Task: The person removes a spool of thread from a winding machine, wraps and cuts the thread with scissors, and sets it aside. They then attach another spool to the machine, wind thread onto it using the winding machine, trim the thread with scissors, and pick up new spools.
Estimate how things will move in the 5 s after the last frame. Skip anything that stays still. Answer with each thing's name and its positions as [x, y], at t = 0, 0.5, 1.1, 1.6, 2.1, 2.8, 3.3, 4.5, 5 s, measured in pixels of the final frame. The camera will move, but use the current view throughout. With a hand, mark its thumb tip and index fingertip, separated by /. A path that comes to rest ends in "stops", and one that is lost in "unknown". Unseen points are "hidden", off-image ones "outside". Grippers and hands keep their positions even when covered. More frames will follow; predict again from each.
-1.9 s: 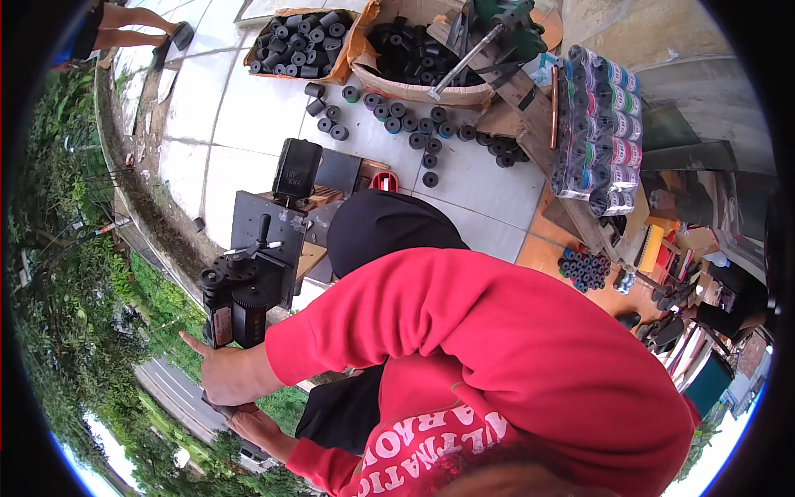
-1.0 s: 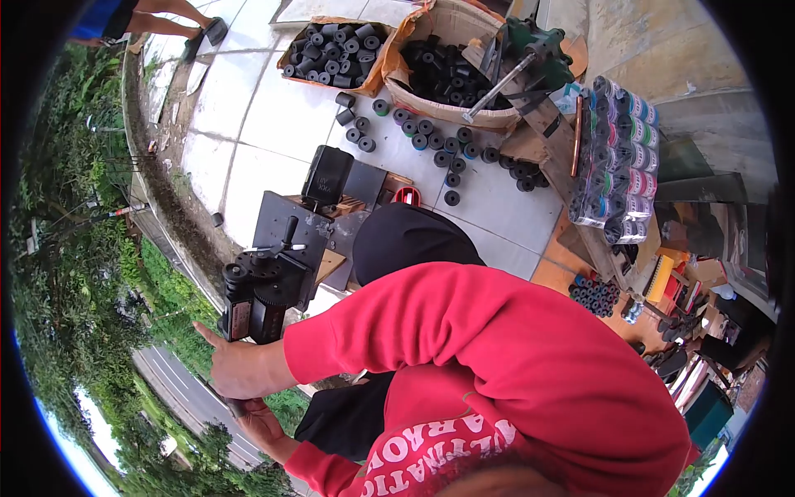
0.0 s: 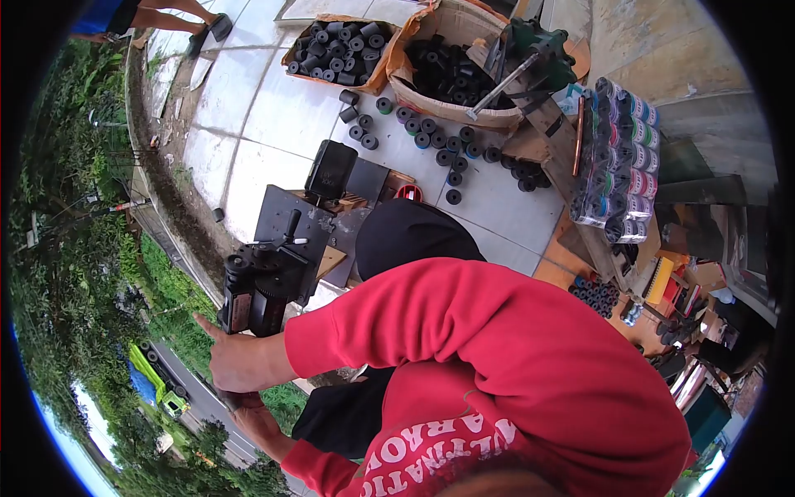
purple thread spool: hidden hidden [237, 367] [236, 356] [236, 352] [234, 350] [232, 356] stops
left hand: [224, 391]/[221, 375] [228, 396]/[224, 380] [231, 391]/[225, 377] [231, 389]/[223, 376] [239, 383]/[231, 370] [232, 381]/[231, 371] [219, 406]/[220, 388] [227, 384]/[230, 371] [218, 387]/[221, 374]
right hand: [240, 375]/[242, 375] [244, 376]/[244, 377] [228, 370]/[226, 373] [231, 380]/[218, 381] [232, 382]/[221, 384] [232, 380]/[221, 382] [229, 386]/[219, 387] [232, 383]/[220, 386] [229, 382]/[219, 380]

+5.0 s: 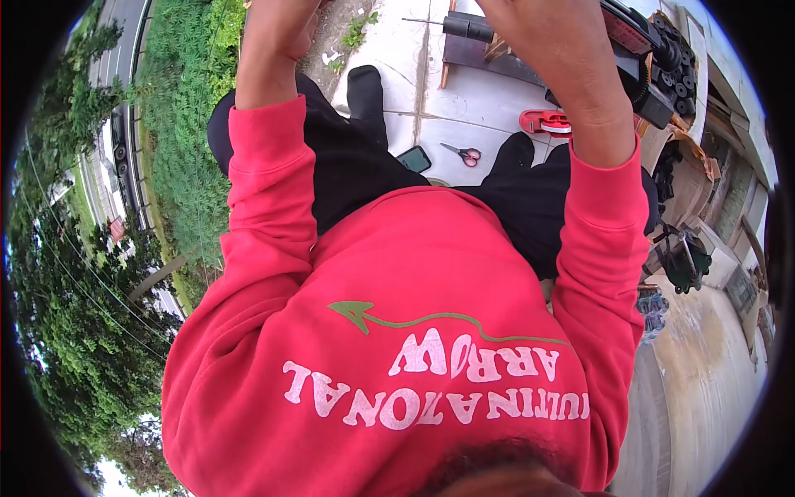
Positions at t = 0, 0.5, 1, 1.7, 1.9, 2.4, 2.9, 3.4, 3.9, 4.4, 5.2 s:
purple thread spool: outside outside outside outside outside outside outside [368, 25] [633, 261] [609, 258] [545, 303]
purple thread spool: hidden hidden hidden outside outside outside outside [502, 64] [645, 302] [618, 286] [539, 310]
purple thread spool: hidden hidden hidden hidden outside outside outside [495, 90] [515, 273] [484, 281] hidden
left hand: outside outside [443, 141]/[438, 139] [462, 71]/[469, 73] outside outside outside [401, 56]/outside [614, 280]/[656, 261] [598, 259]/[629, 267] [536, 305]/[550, 302]
right hand: outside outside outside outside outside outside outside [492, 130]/[513, 52] [521, 272]/[522, 271] [484, 281]/[491, 283] [533, 311]/[532, 291]

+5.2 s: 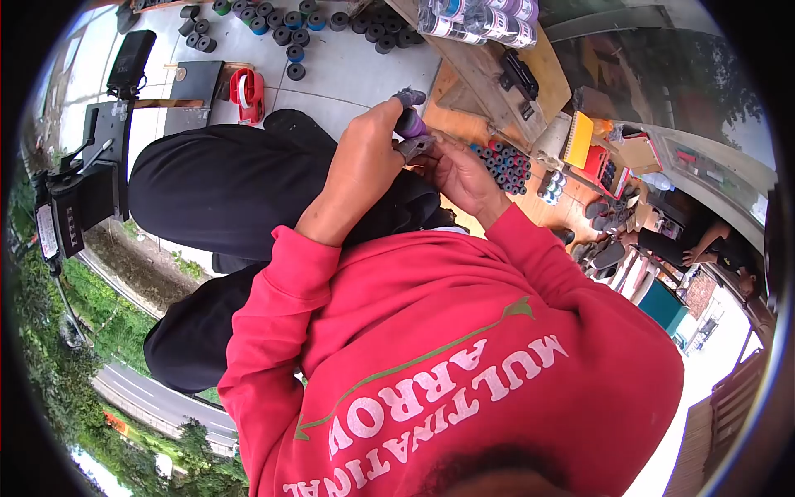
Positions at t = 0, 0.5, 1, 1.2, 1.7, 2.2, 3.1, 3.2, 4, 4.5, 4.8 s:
purple thread spool: [409, 122] [389, 122] [347, 110] [361, 128] [347, 123] [345, 116] [343, 107] [340, 106] [339, 141] [317, 130] [327, 124]
purple thread spool: [421, 132] [435, 141] [487, 138] [486, 139] [483, 140] [465, 137] [418, 123] [410, 122] [332, 116] [417, 121] [481, 136]
left hand: [410, 138]/[405, 115] [402, 139]/[395, 105] [333, 113]/[341, 89] [352, 118]/[356, 100] [335, 122]/[337, 102] [332, 116]/[336, 96] [328, 119]/[335, 94] [325, 118]/[333, 94] [318, 108]/[344, 101] [292, 108]/[312, 98] [309, 113]/[323, 95]
right hand: [443, 132]/[413, 133] [452, 138]/[439, 137] [477, 139]/[484, 126] [468, 143]/[471, 134] [484, 142]/[491, 137] [476, 137]/[472, 135] [440, 121]/[419, 131] [433, 122]/[413, 132] [348, 121]/[342, 87] [430, 114]/[423, 119] [479, 136]/[484, 129]

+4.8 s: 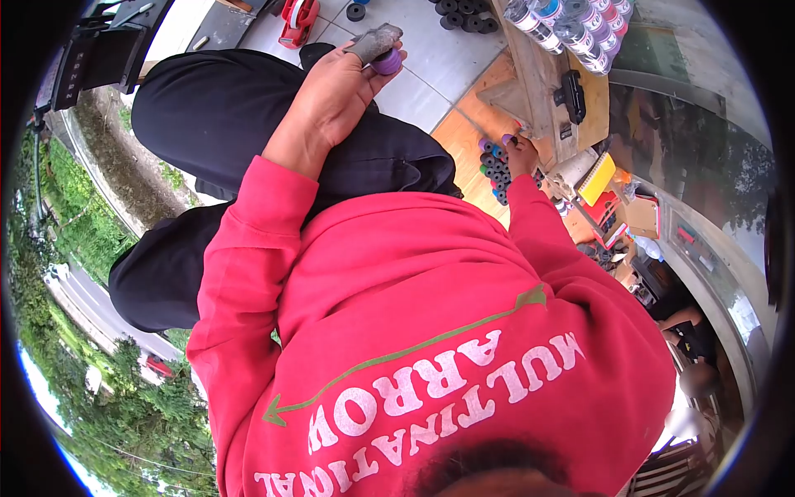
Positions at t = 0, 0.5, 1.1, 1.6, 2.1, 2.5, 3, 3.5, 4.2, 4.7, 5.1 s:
purple thread spool: [386, 61] [356, 60] [204, 195] [203, 195] [204, 192] [170, 235] [167, 324] [197, 329] [203, 293] [197, 297] [200, 290]
left hand: [376, 41]/[395, 32] [321, 38]/[360, 29] [179, 206]/[197, 158] [174, 205]/[190, 164] [173, 199]/[195, 159] [155, 255]/[167, 195] [166, 336]/[150, 285] [184, 338]/[175, 307] [196, 302]/[190, 282] [190, 307]/[182, 286] [192, 302]/[185, 279]
right hand: [506, 139]/[512, 135] [465, 119]/[470, 105] [227, 198]/[196, 186] [216, 186]/[202, 180] [210, 149]/[208, 142] [181, 180]/[177, 173] [143, 266]/[140, 263] [144, 330]/[138, 331] [119, 278]/[120, 273] [99, 263]/[104, 258] [81, 259]/[90, 252]

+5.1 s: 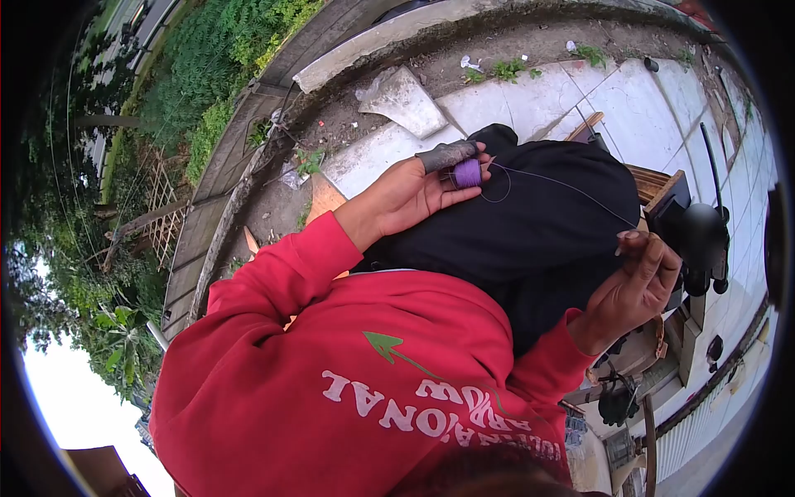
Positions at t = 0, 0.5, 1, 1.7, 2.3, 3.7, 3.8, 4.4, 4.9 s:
purple thread spool: [466, 173] [472, 142] [487, 153] [482, 141] [480, 114] [572, 200] [572, 194] [557, 207] [559, 205]
left hand: [456, 150]/[482, 149] [477, 170]/[483, 116] [466, 196]/[498, 123] [459, 147]/[475, 98] [442, 103]/[475, 86] [558, 181]/[574, 179] [556, 172]/[576, 177] [549, 205]/[564, 183] [554, 209]/[569, 180]
right hand: [658, 251]/[648, 243] [658, 222]/[675, 216] [523, 176]/[526, 165] [652, 192]/[632, 189] [673, 227]/[655, 221] [663, 363]/[661, 352] [666, 368]/[663, 356] [681, 396]/[684, 385] [635, 418]/[631, 415]

